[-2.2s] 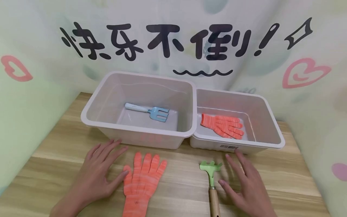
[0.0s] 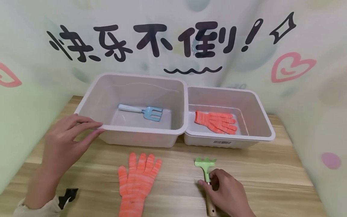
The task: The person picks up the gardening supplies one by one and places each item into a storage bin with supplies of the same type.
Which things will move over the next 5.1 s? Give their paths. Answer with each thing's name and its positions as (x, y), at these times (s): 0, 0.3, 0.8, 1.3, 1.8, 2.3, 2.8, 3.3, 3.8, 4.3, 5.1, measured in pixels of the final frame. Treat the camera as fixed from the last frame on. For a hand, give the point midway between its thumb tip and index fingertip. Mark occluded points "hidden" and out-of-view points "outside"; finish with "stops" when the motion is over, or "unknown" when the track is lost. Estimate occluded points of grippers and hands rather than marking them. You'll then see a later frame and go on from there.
green hand rake with wooden handle: (208, 182) (209, 181) (210, 178) (211, 177) (211, 177) (211, 177) (210, 176) (210, 176) (210, 172) (206, 170) (202, 168)
right hand: (202, 181) (204, 182) (207, 181) (208, 180) (209, 180) (209, 180) (208, 179) (208, 178) (207, 175) (204, 173) (200, 171)

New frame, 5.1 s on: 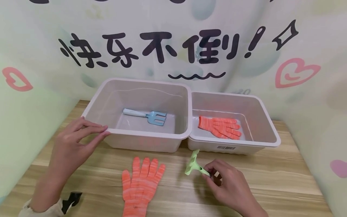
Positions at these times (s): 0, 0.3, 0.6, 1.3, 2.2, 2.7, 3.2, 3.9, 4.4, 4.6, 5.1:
green hand rake with wooden handle: (205, 172) (206, 171) (209, 169) (208, 164) (205, 154) (203, 145) (202, 139) (204, 134) (206, 128) (204, 127) (199, 125)
right hand: (204, 175) (204, 174) (205, 172) (206, 168) (203, 157) (202, 148) (201, 143) (203, 137) (205, 131) (203, 129) (197, 129)

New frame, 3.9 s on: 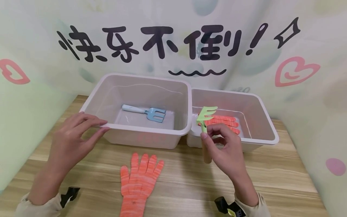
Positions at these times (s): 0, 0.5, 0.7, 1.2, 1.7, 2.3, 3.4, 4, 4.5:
green hand rake with wooden handle: (204, 131) (206, 125) (205, 124) (199, 122) (196, 116) (196, 110) (188, 94) (181, 88) (173, 83)
right hand: (203, 134) (205, 128) (203, 126) (197, 125) (196, 119) (195, 114) (189, 97) (182, 92) (175, 87)

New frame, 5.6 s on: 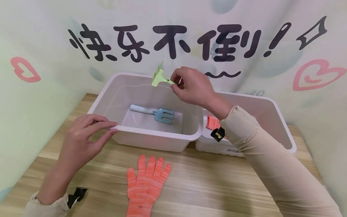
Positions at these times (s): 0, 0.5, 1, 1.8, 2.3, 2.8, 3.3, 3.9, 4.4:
green hand rake with wooden handle: (170, 82) (169, 83) (168, 83) (155, 122) stops
right hand: (172, 85) (170, 85) (168, 85) (172, 84) (185, 89) (199, 94) (219, 104) (246, 124) (254, 132)

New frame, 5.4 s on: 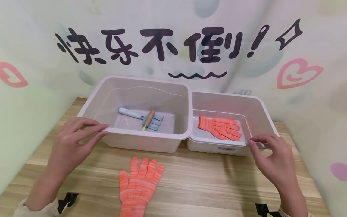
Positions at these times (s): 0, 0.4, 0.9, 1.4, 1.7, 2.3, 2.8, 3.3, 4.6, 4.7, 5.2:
left hand: (106, 130) (107, 130) (106, 130) (107, 130) (108, 130) (115, 139) (136, 154) (143, 166) (141, 181) stops

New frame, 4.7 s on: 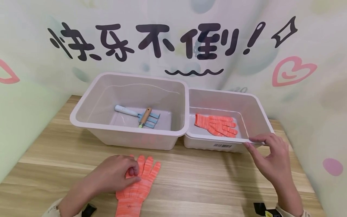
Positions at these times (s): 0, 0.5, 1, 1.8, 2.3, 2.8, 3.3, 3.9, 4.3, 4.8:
left hand: (138, 179) (137, 181) (138, 182) (137, 178) (137, 176) stops

